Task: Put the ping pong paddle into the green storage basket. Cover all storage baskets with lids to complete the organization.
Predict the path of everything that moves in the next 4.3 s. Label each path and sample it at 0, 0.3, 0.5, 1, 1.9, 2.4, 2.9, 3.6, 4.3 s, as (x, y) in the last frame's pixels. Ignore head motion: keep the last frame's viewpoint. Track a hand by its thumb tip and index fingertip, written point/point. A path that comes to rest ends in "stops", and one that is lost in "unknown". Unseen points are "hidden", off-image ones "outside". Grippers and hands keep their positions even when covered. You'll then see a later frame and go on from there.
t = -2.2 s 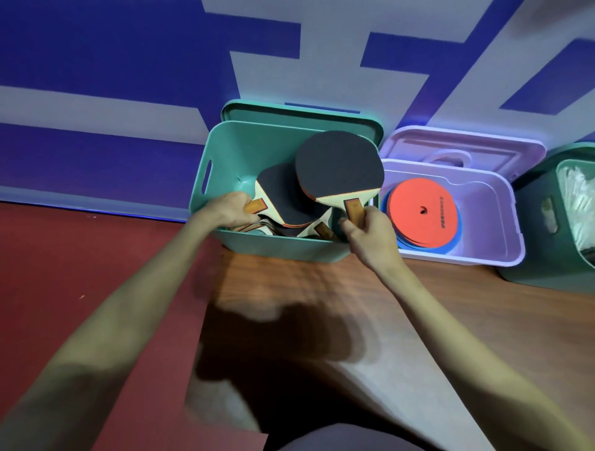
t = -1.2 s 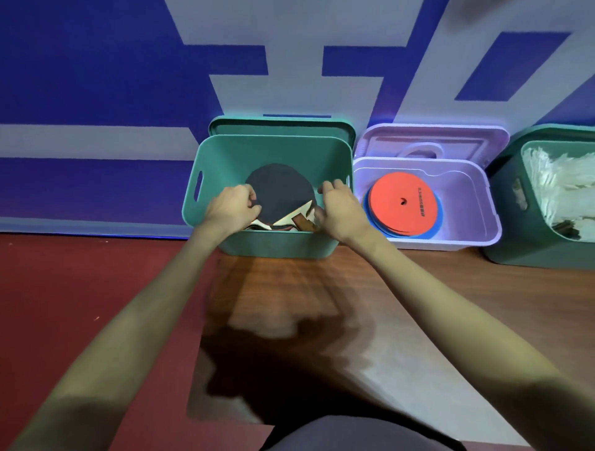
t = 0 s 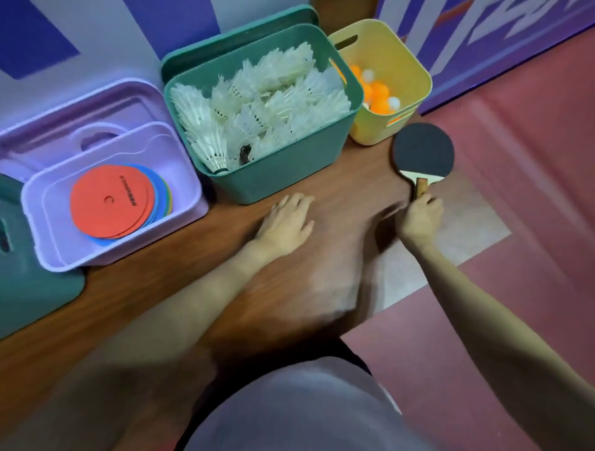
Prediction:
black ping pong paddle: (423, 156) (424, 156) (423, 158) (324, 217) outside outside outside stops
green basket lid: (7, 189) (7, 189) (7, 189) (7, 189) (7, 189) (7, 189) (7, 189) outside outside
left hand: (312, 218)/(311, 194) (344, 210)/(345, 186) (337, 207)/(337, 185) (284, 221)/(271, 213) outside outside outside outside outside
right hand: (411, 212)/(423, 204) (417, 201)/(433, 196) (399, 197)/(416, 200) (344, 255)/(351, 259) outside/(23, 309) outside outside outside outside

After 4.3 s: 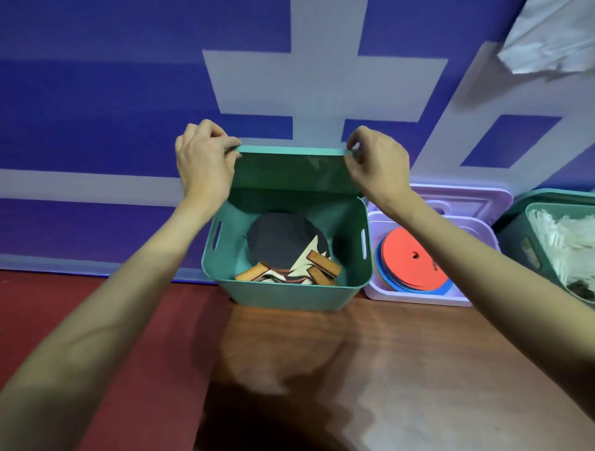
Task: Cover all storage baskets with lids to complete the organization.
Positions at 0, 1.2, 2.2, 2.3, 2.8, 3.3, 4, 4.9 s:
green basket lid: (293, 169) (289, 227) (290, 230) (290, 230) (291, 233) (291, 235) (277, 233) (277, 233)
left hand: (236, 147)/(234, 137) (238, 280)/(239, 262) (207, 260)/(197, 252) (207, 261)/(198, 245) (245, 219)/(232, 193) (247, 217)/(235, 197) (414, 200)/(418, 177) (402, 196)/(414, 188)
right hand: (354, 153)/(353, 146) (336, 287)/(332, 268) (334, 275)/(328, 267) (335, 274)/(327, 266) (332, 226)/(345, 202) (334, 225)/(346, 205) (496, 207)/(495, 181) (518, 202)/(509, 195)

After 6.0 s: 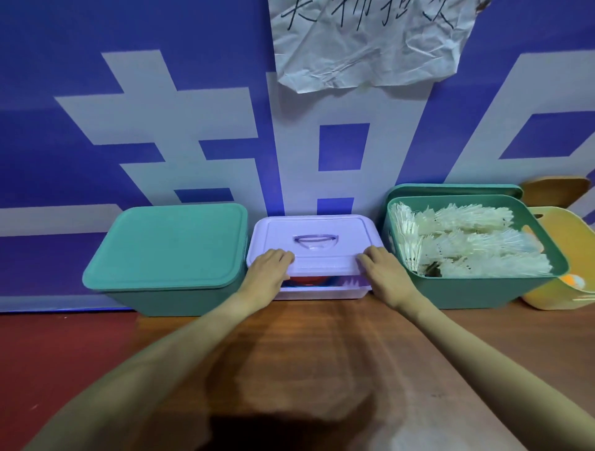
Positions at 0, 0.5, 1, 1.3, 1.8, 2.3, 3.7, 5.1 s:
green basket lid: (456, 190) (456, 190) (456, 190) (456, 190) (456, 190) (456, 190) (454, 173) (457, 233)
left hand: (283, 278)/(286, 265) (288, 291)/(289, 275) (288, 286)/(289, 271) (294, 283)/(289, 271) (330, 254)/(326, 237) (419, 205)/(413, 190) (433, 156)/(431, 151) (431, 277)/(428, 264)
right hand: (379, 283)/(368, 266) (368, 291)/(363, 279) (364, 288)/(358, 277) (367, 300)/(359, 277) (452, 283)/(454, 255) (522, 231)/(524, 199) (553, 149)/(547, 145) (546, 287)/(529, 261)

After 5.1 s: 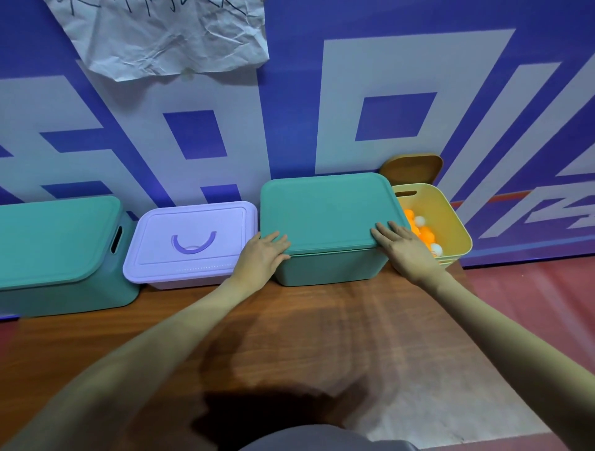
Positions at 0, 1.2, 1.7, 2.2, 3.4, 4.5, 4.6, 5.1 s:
small brown lid: (411, 170) (411, 170) (411, 170) (411, 170) (414, 170) (443, 209) (440, 213) (438, 226)
left hand: (285, 255)/(286, 243) (277, 222)/(273, 205) (277, 221)/(273, 186) (277, 221)/(278, 187) (399, 160)/(398, 153) (431, 232)/(435, 225) (423, 245)/(433, 232) (425, 247)/(437, 232)
right hand: (390, 256)/(378, 234) (364, 221)/(373, 213) (345, 204)/(355, 189) (350, 208)/(358, 190) (442, 162)/(435, 158) (497, 228)/(481, 212) (491, 236)/(475, 218) (483, 249)/(465, 231)

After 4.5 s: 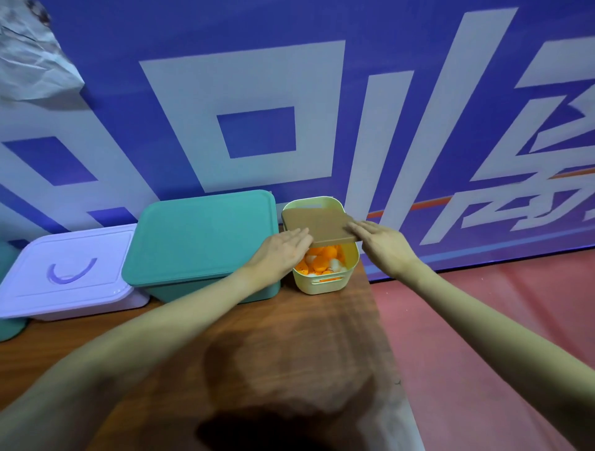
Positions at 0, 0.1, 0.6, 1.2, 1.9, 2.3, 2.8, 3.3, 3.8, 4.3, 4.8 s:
small brown lid: (319, 225) (319, 229) (322, 241) (325, 195) (318, 226) (318, 232) (318, 233) (319, 234) (318, 235) (319, 236) (318, 240)
left hand: (299, 251)/(302, 243) (296, 264)/(303, 250) (299, 266)/(310, 250) (309, 223)/(316, 209) (297, 268)/(303, 257) (297, 284)/(306, 270) (296, 276)/(291, 263) (303, 270)/(292, 264) (295, 270)/(299, 275) (304, 246)/(303, 226) (296, 243)/(289, 224)
right hand: (368, 243)/(353, 227) (365, 252)/(350, 233) (361, 265)/(350, 246) (373, 217)/(358, 202) (357, 256)/(344, 236) (348, 252)/(350, 242) (342, 245)/(350, 227) (343, 251)/(353, 232) (342, 251)/(350, 233) (332, 240)/(336, 217) (325, 224)/(331, 209)

